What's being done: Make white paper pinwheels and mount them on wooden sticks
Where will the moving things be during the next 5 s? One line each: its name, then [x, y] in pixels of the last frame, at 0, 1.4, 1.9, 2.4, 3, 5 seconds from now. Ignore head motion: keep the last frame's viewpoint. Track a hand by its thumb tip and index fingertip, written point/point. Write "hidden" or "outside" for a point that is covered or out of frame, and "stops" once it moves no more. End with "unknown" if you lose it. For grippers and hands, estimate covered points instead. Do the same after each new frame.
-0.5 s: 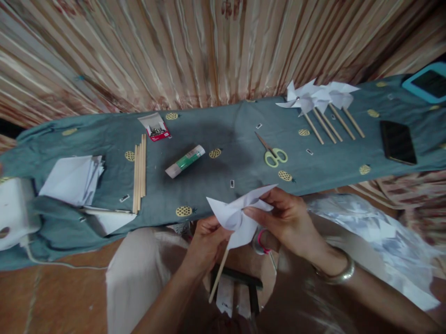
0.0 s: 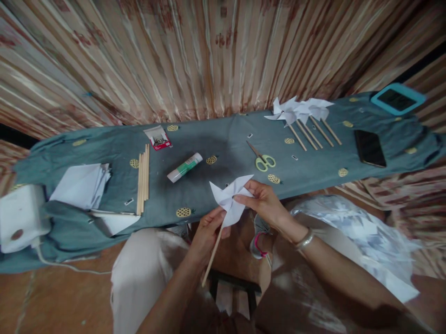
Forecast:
left hand: [231, 211]/[235, 209] [232, 217]/[229, 215] stops
right hand: [233, 198]/[233, 192] [227, 201]/[229, 194] [226, 201]/[229, 195] [226, 201]/[230, 194] [229, 198]/[229, 196] [223, 203]/[227, 195]

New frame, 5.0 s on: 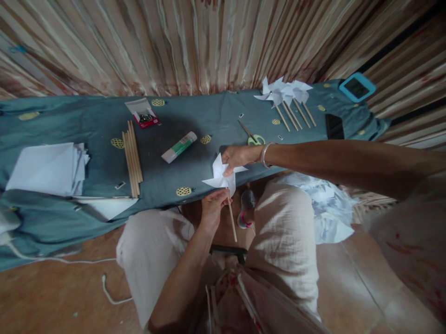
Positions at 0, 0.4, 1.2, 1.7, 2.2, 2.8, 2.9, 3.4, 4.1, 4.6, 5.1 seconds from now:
white paper pinwheel on a wooden stick: [225, 179] [225, 179] [219, 128] [214, 118] [220, 112] [235, 126] [235, 125] [229, 121] [228, 116] stops
left hand: [232, 190]/[229, 192] [231, 191]/[227, 190] [227, 141]/[222, 144] [222, 126]/[217, 131] [229, 135]/[224, 136] [236, 151]/[232, 151] [235, 150]/[230, 150] [231, 146]/[225, 145] [229, 143]/[223, 142] stops
right hand: [220, 180]/[223, 173] [222, 180]/[227, 172] [253, 122]/[248, 129] [214, 158]/[220, 169] [218, 151]/[222, 162] [266, 104]/[256, 114] [262, 106]/[253, 116] [254, 111]/[249, 120] [250, 116]/[245, 127] [240, 124]/[237, 138] [226, 131]/[226, 144]

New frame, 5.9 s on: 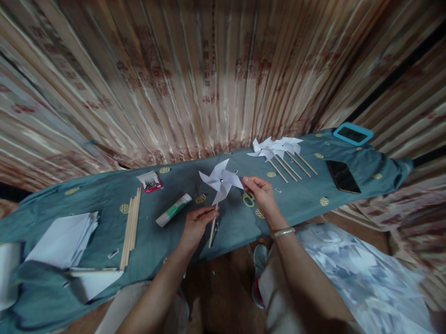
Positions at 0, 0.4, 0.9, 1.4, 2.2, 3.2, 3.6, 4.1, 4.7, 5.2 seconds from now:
right hand: [243, 178]/[243, 185] [236, 184]/[238, 190] [229, 190]/[232, 197] [220, 197]/[226, 203] [216, 198]/[220, 209] [235, 187]/[237, 192] [230, 191]/[233, 197] [223, 196]/[228, 201] [218, 199]/[223, 204] [236, 187]/[236, 199]

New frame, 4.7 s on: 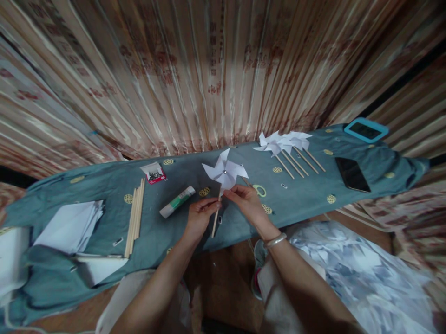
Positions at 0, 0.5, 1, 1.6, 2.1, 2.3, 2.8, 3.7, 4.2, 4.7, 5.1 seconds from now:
right hand: [222, 192]/[227, 198] [242, 181]/[241, 192] [243, 178]/[242, 180] [238, 183]/[238, 189] [233, 187]/[234, 194] [230, 189]/[231, 196] [228, 191]/[228, 197] [227, 192]/[227, 201] [247, 177]/[244, 183] [238, 181]/[237, 193] [227, 190]/[232, 202]

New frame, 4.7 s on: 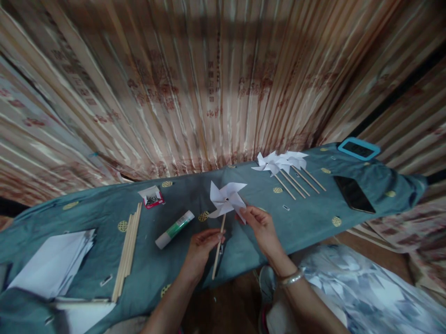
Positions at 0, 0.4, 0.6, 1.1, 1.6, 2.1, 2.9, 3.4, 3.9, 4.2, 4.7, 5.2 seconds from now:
white paper pinwheel on a wooden stick: [226, 204] [226, 205] [226, 205] [224, 203] [226, 206] [225, 206] [204, 192] [206, 189] [250, 170] [264, 167] stops
left hand: [226, 233]/[225, 231] [225, 233]/[225, 232] [225, 234]/[225, 232] [223, 233]/[222, 232] [226, 234]/[224, 232] [226, 234]/[223, 232] [210, 221]/[208, 216] [210, 222]/[209, 216] [212, 225]/[210, 217] [215, 226]/[212, 218] stops
right hand: [240, 208]/[239, 220] [229, 217]/[235, 230] [227, 219]/[230, 231] [229, 218]/[228, 231] [240, 210]/[237, 222] [232, 214]/[232, 224] [205, 240]/[209, 245] [210, 237]/[211, 244] [258, 207]/[261, 214] [275, 196]/[277, 204] [273, 192]/[277, 197] [275, 190]/[279, 194]

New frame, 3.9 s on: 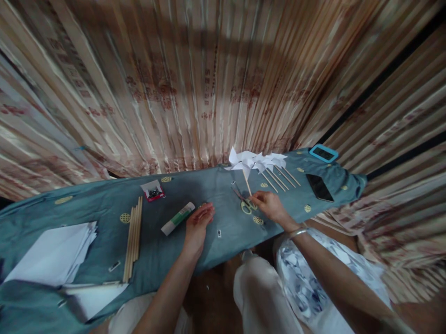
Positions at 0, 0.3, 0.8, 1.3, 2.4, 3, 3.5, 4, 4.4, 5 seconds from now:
white paper pinwheel on a wooden stick: [243, 167] [254, 165] stops
right hand: [250, 197]/[251, 204] [262, 190]/[264, 196] [261, 187]/[263, 191] [261, 186]/[265, 189] [262, 185]/[267, 188] [263, 184]/[268, 189] [280, 180]/[283, 181] [280, 180]/[282, 182] [280, 180]/[283, 182] [245, 186]/[244, 182]

